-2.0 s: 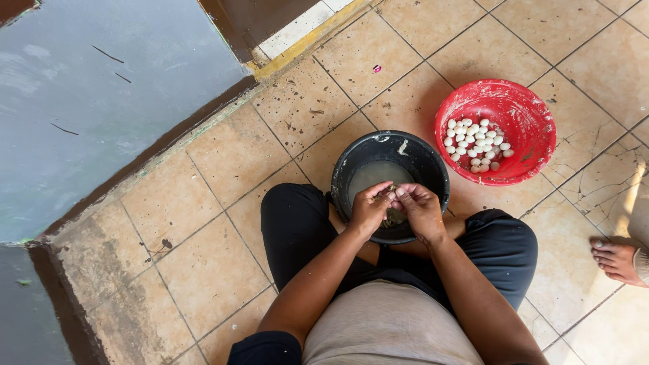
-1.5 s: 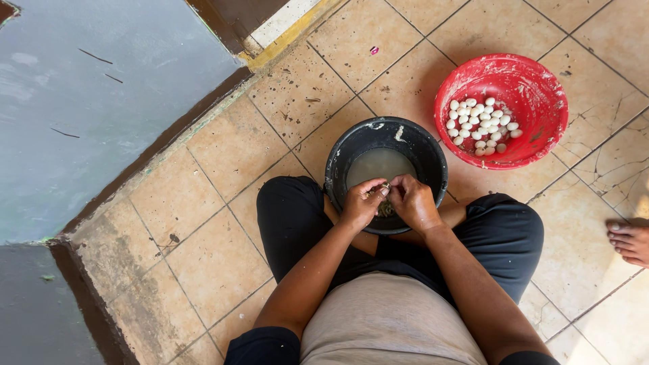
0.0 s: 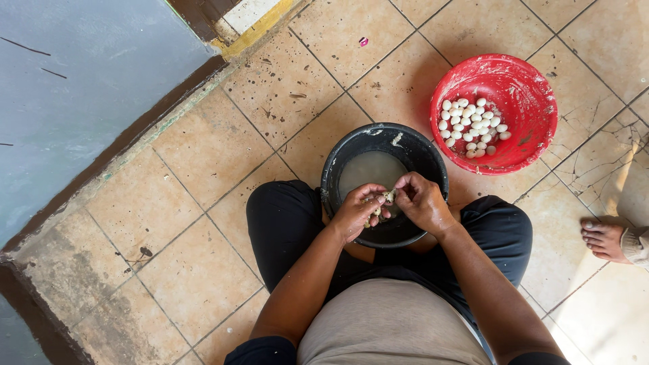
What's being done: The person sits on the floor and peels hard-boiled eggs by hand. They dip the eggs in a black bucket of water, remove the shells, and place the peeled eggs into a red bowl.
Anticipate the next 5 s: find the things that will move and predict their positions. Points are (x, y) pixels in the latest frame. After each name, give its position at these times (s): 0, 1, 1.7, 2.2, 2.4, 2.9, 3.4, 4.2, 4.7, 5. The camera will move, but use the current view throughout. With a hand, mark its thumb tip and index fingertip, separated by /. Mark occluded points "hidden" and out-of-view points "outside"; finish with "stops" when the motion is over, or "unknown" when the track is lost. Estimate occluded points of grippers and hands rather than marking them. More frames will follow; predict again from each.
handful of speckled quail eggs: (373, 215) (369, 203) (369, 202) (368, 208) (369, 208) (371, 211) (376, 218) hidden hidden (373, 218)
left hand: (382, 197)/(389, 191) (386, 198)/(386, 184) (386, 198)/(387, 183) (383, 198)/(386, 185) (383, 199)/(386, 186) (375, 189)/(382, 180) (386, 200)/(391, 197) stops

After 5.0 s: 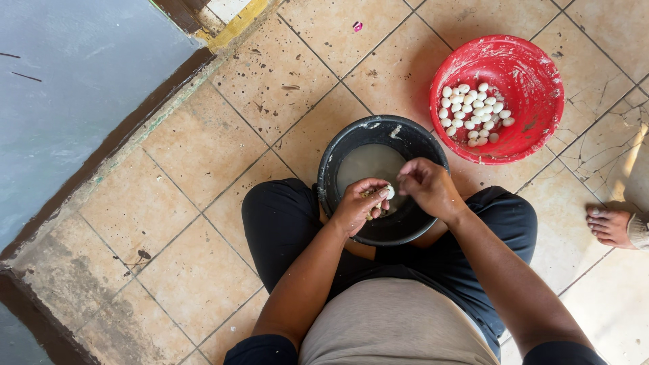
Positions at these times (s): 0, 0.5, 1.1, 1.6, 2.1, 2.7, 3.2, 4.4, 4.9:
left hand: (385, 191)/(389, 187) (388, 199)/(390, 190) (381, 191)/(386, 184) (383, 195)/(387, 189) (388, 194)/(388, 176) (389, 197)/(392, 181) (396, 204)/(398, 185) (383, 188)/(387, 183) (388, 191)/(395, 187)
right hand: (402, 179)/(402, 178) (398, 197)/(398, 189) (400, 197)/(400, 189) (399, 194)/(397, 191) (397, 192)/(398, 187) (413, 181)/(413, 175) (398, 194)/(399, 189) (392, 192)/(391, 186) (419, 173)/(414, 167)

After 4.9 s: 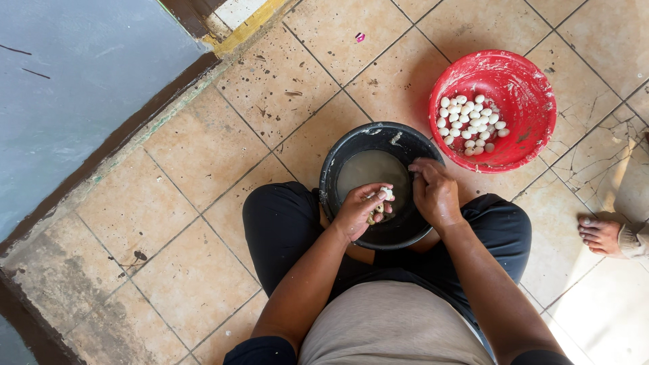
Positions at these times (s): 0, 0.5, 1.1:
quail egg, white under its shell: (386, 194) (390, 200) (457, 161)
handful of speckled quail eggs: (374, 213) (371, 206) (368, 198)
left hand: (384, 193)/(391, 189) (391, 203)/(395, 193) (363, 180)/(375, 173)
right hand: (415, 175)/(411, 169) (401, 190)/(399, 186) (461, 155)/(457, 156)

